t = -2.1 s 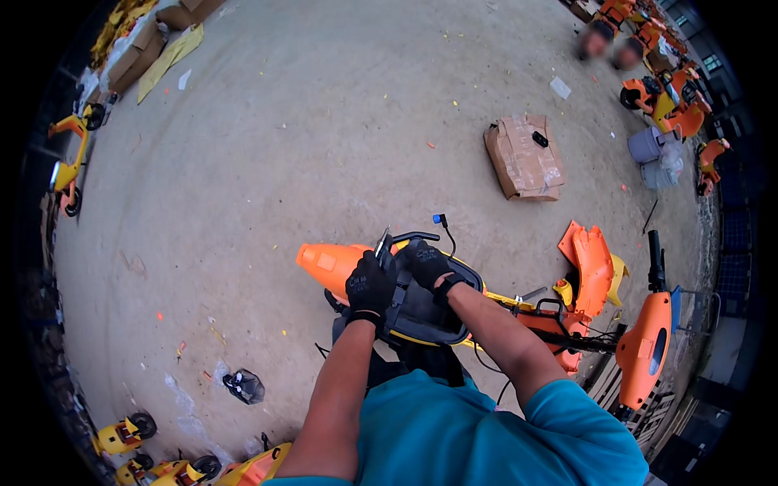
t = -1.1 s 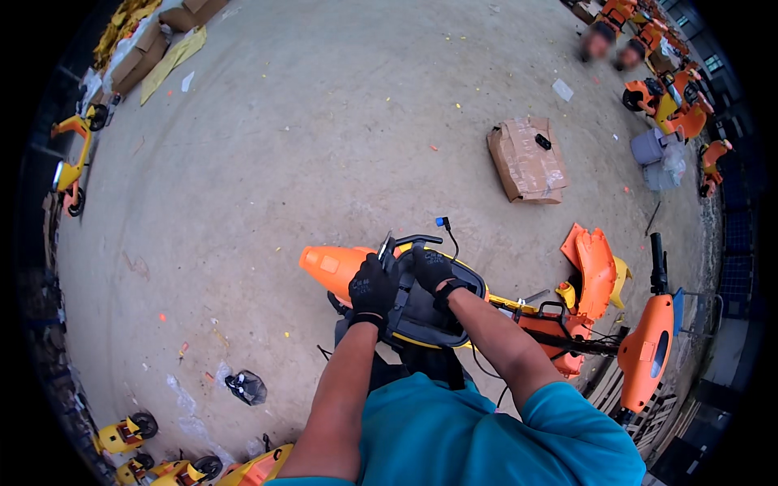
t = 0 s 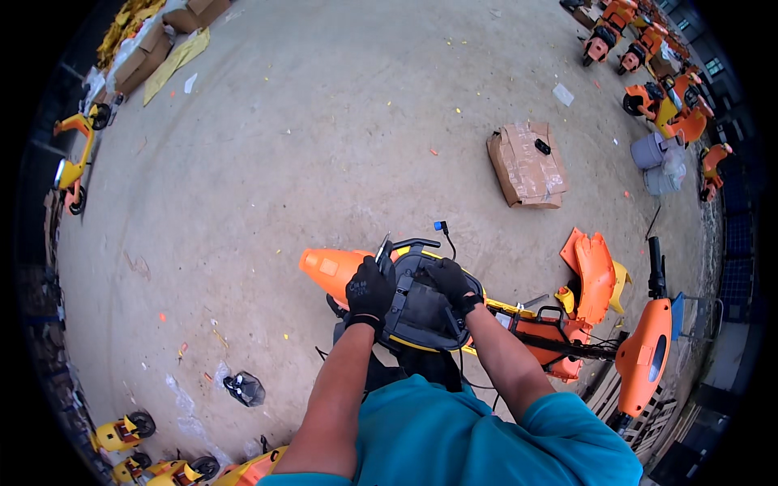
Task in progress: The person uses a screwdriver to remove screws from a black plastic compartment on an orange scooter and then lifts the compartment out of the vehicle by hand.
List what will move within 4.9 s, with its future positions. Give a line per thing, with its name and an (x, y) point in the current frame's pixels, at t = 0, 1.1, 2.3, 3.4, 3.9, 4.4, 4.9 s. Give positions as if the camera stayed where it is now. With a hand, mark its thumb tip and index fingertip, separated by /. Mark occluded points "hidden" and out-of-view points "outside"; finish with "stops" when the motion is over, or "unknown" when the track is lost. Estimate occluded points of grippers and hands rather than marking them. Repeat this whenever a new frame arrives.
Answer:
right hand: (426, 267)/(430, 271) (401, 261)/(395, 254) (410, 267)/(407, 262) (409, 269)/(406, 266) (408, 269)/(406, 264) (411, 270)/(411, 264) (416, 274)/(419, 267)

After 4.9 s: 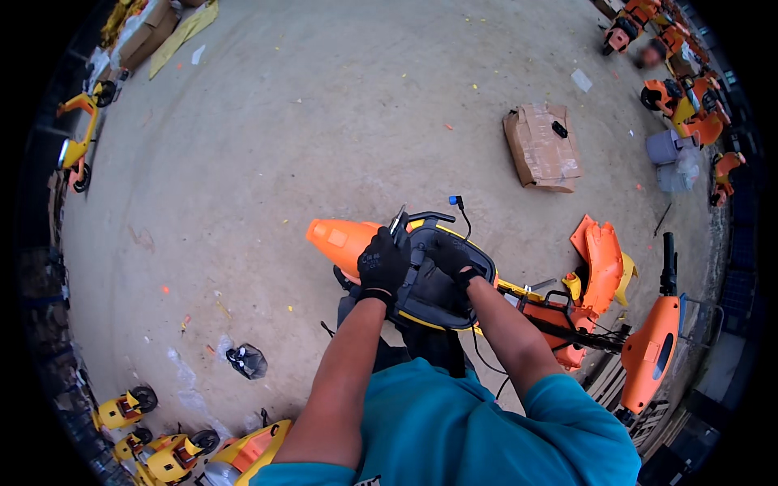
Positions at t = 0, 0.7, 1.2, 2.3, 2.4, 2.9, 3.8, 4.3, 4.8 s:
right hand: (428, 248)/(430, 242) (409, 246)/(415, 247) (423, 248)/(429, 238) (406, 282)/(402, 275) (401, 283)/(400, 275) (388, 286)/(397, 284) (399, 285)/(400, 277) (394, 285)/(395, 277) (390, 287)/(394, 277)

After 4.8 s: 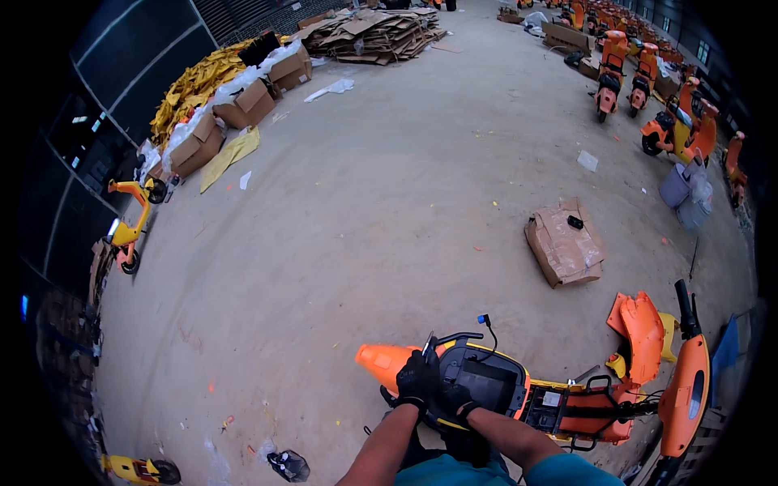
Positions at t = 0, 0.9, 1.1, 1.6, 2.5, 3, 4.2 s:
silver-shafted hand tool: (427, 346) (424, 347) (420, 348) (424, 345) (424, 346) (423, 345) (411, 339)
right hand: (429, 399)/(432, 391) (435, 395)/(436, 389) (428, 398)/(431, 390) (444, 394)/(444, 392) (435, 393)/(436, 387) (489, 397)/(486, 395) (501, 407)/(497, 406)

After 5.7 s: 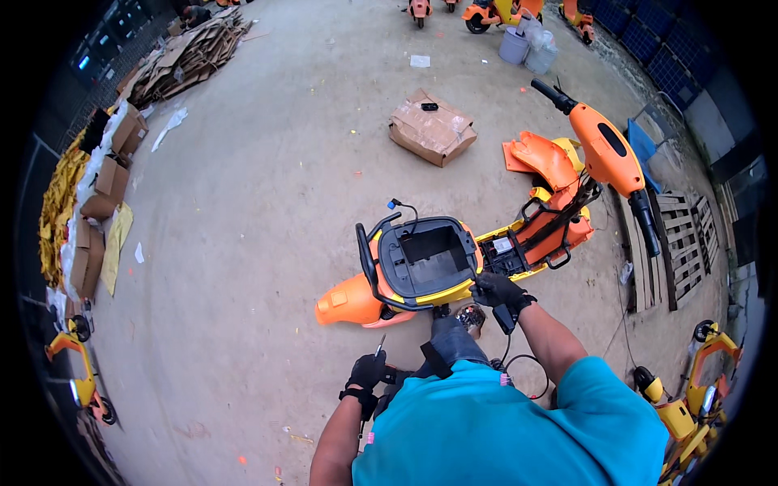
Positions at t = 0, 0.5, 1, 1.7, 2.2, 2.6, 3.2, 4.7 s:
black cable with blue plug: (401, 204) (401, 204) (400, 205) (461, 244) (443, 285) (459, 278) (449, 268) (447, 208)
silver-shafted hand tool: (379, 347) hidden hidden (383, 276) (377, 276) (379, 276) (382, 273) (380, 256)
small dark screwdriver: (478, 288) (447, 248) (420, 214) (435, 244) (446, 267) (456, 258) (466, 252) (479, 231)
left hand: (385, 352)/(385, 368) (405, 317)/(403, 317) (396, 290)/(387, 290) (388, 279)/(376, 274) (384, 279)/(376, 277) (383, 277)/(377, 278) (382, 275)/(378, 277) (384, 269)/(377, 264)
right hand: (478, 278)/(474, 282) (468, 240)/(471, 244) (411, 217)/(411, 219) (449, 249)/(448, 250) (438, 271)/(436, 276) (450, 259)/(454, 258) (457, 258)/(470, 252) (470, 238)/(472, 240)

